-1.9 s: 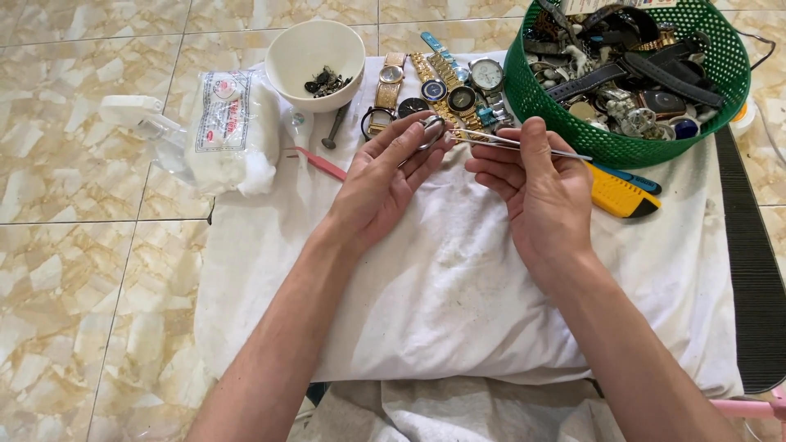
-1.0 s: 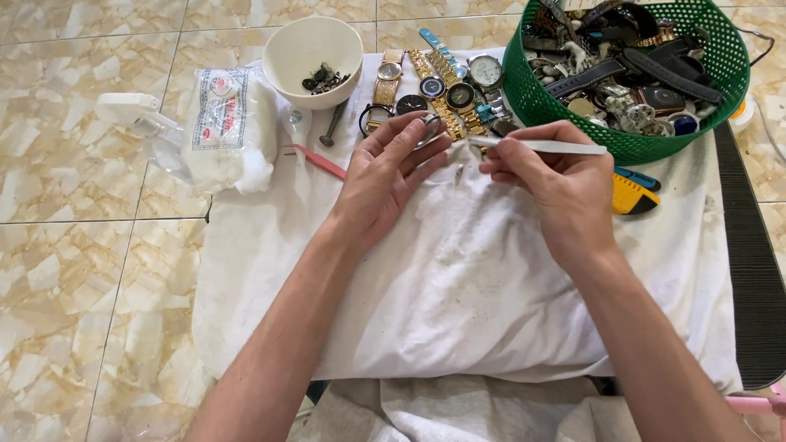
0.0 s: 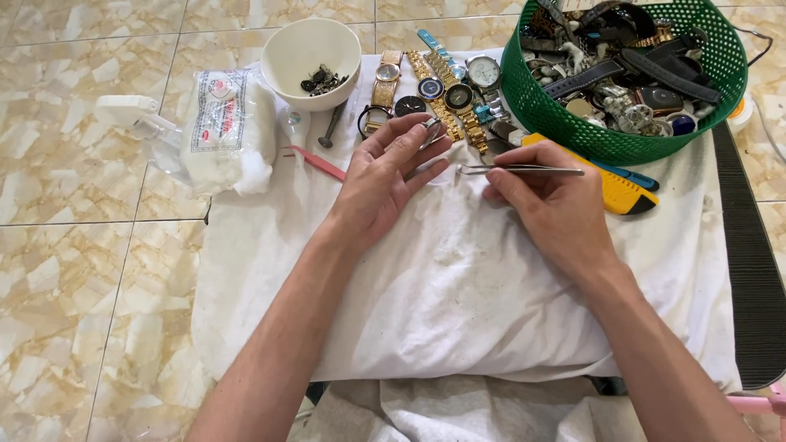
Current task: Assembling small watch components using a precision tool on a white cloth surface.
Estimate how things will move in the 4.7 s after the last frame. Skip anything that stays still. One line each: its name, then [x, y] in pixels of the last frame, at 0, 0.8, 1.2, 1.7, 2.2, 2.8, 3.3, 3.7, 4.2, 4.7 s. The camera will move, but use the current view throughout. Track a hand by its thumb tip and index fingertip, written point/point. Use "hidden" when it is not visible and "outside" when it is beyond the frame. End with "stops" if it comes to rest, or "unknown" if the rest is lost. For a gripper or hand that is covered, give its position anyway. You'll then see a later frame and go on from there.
silver metal tweezers: [523, 169] [521, 169] [526, 165] [526, 160] [529, 161] [525, 159] [530, 157] [542, 153] [547, 151] [573, 139]
silver round watch case: [429, 130] [432, 132] [434, 134] [439, 141] [435, 145] [435, 145] [434, 143] [440, 127] [442, 132] [451, 140]
left hand: [415, 134]/[425, 117] [417, 136]/[427, 119] [423, 139]/[431, 122] [432, 138]/[439, 127] [427, 138]/[436, 128] [426, 137]/[435, 129] [425, 136]/[434, 129] [429, 138]/[431, 105] [449, 149]/[441, 113] [449, 158]/[457, 120]
right hand: [495, 180]/[496, 166] [494, 179]/[492, 166] [497, 169]/[494, 167] [497, 161]/[494, 160] [502, 159]/[496, 159] [499, 159]/[495, 159] [505, 152]/[501, 157] [517, 146]/[516, 151] [527, 138]/[527, 144] [549, 128]/[547, 132]

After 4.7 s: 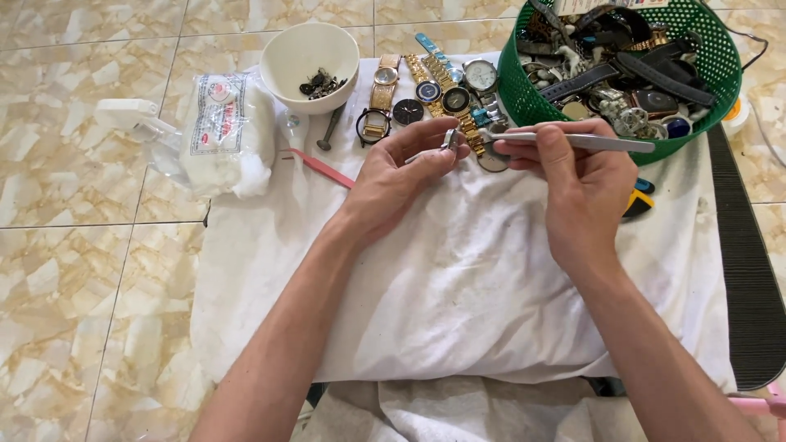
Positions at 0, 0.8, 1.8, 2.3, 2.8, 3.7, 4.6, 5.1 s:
silver metal tweezers: [570, 140] [540, 137] [536, 144] [539, 146] [537, 136] stops
right hand: [547, 129]/[544, 133] [509, 131]/[511, 127] [506, 139]/[507, 137] [510, 140]/[512, 138] [512, 129]/[510, 130] stops

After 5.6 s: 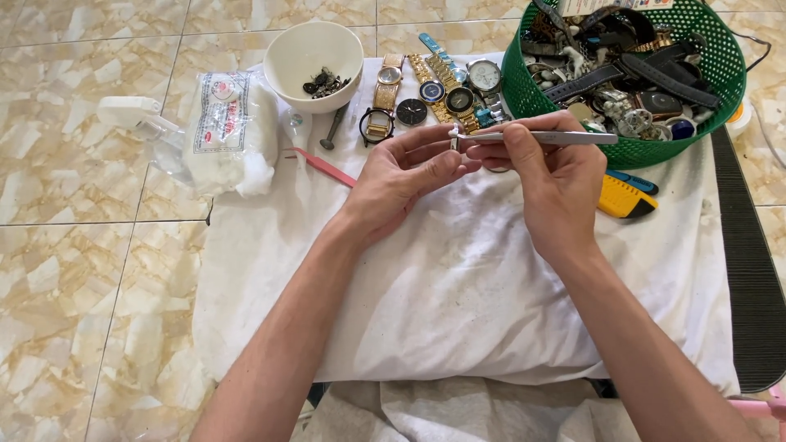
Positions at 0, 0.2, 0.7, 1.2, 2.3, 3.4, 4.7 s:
silver round watch case: [454, 141] [448, 142] [446, 145] [449, 138] [437, 136] [446, 144] [442, 136]
left hand: [450, 161]/[457, 132] [434, 145]/[445, 131] [436, 147]/[443, 133] [442, 147]/[447, 130] [424, 135]/[424, 126] [447, 162]/[455, 124] [444, 157]/[449, 113]

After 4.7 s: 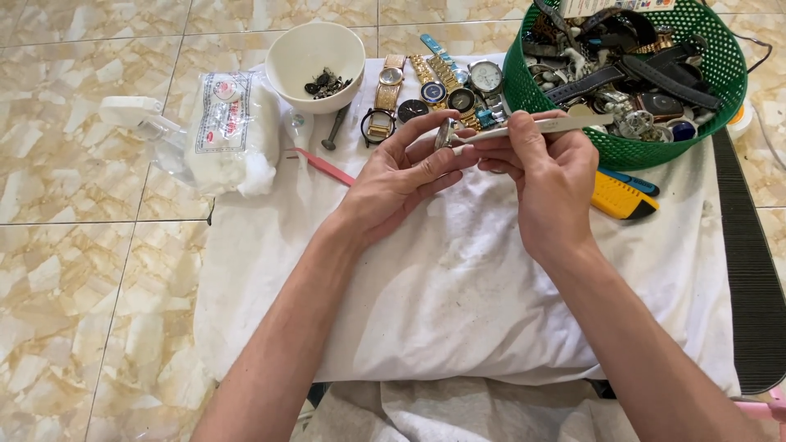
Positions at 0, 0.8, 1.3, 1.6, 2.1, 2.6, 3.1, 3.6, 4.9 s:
silver metal tweezers: [537, 128] [536, 130] [537, 130] [532, 136] [520, 135] [513, 134] [516, 131] [522, 132] [541, 127]
left hand: [446, 157]/[451, 113] [447, 159]/[452, 115] [448, 158]/[451, 114] [446, 155]/[450, 112] [453, 151]/[451, 112] [452, 153]/[445, 110] [454, 160]/[442, 115] [457, 161]/[445, 117] [479, 169]/[450, 128]
right hand: [521, 117]/[503, 132] [515, 121]/[502, 130] [517, 121]/[507, 130] [514, 126]/[509, 134] [522, 121]/[510, 134] [509, 118]/[501, 135] [516, 117]/[510, 133] [520, 116]/[514, 129] [534, 116]/[528, 129]

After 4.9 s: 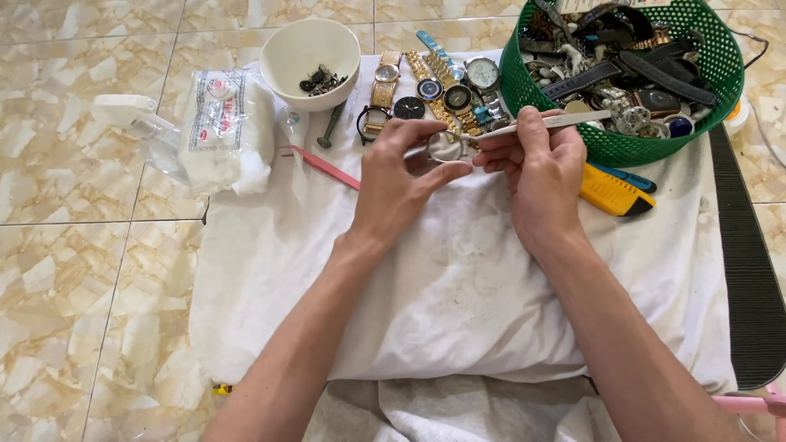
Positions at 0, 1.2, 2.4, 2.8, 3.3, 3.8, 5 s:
silver metal tweezers: [540, 124] [526, 137] [509, 161] [517, 160] [525, 153] [520, 148] [534, 144]
silver round watch case: [446, 146] [447, 172] [449, 166] [448, 163] [450, 163] [451, 162] [450, 151]
left hand: [478, 166]/[448, 125] [473, 162]/[472, 154] [464, 181]/[448, 151] [465, 179]/[444, 150] [470, 179]/[447, 152] [470, 175]/[448, 151] [429, 125]/[458, 118]
right hand: [533, 113]/[527, 126] [502, 129]/[501, 144] [463, 166]/[475, 160] [480, 160]/[487, 156] [491, 151]/[499, 153] [489, 146]/[498, 145] [514, 135]/[523, 140]

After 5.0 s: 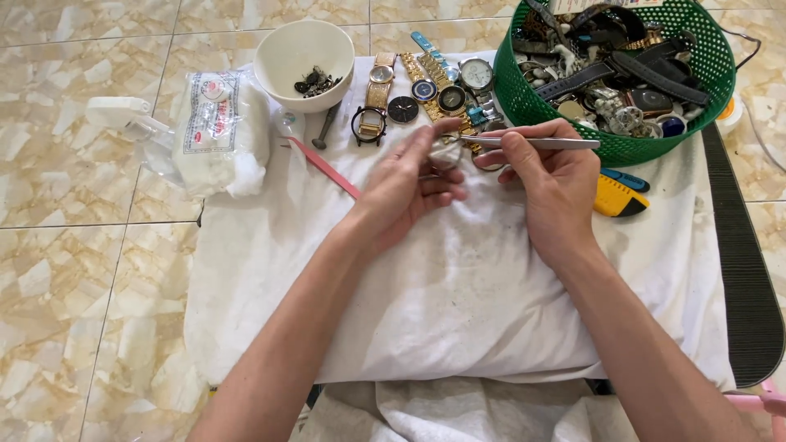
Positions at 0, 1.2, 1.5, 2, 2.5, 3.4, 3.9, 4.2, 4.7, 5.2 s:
silver metal tweezers: [528, 142] [528, 133] [534, 135] [524, 130] [519, 130] [515, 134] [513, 137] [512, 138] [516, 137] [520, 136]
left hand: [424, 123]/[453, 117] [430, 135]/[449, 115] [427, 129]/[450, 109] [432, 131]/[457, 111] [438, 144]/[454, 120] stops
right hand: [508, 133]/[517, 138] [504, 124]/[512, 129] [499, 131]/[510, 132] [489, 127]/[499, 129] [489, 126]/[489, 128] [487, 144]/[485, 135] [487, 146]/[483, 140] [486, 149]/[482, 143] [490, 146]/[486, 137] [494, 138]/[493, 131]

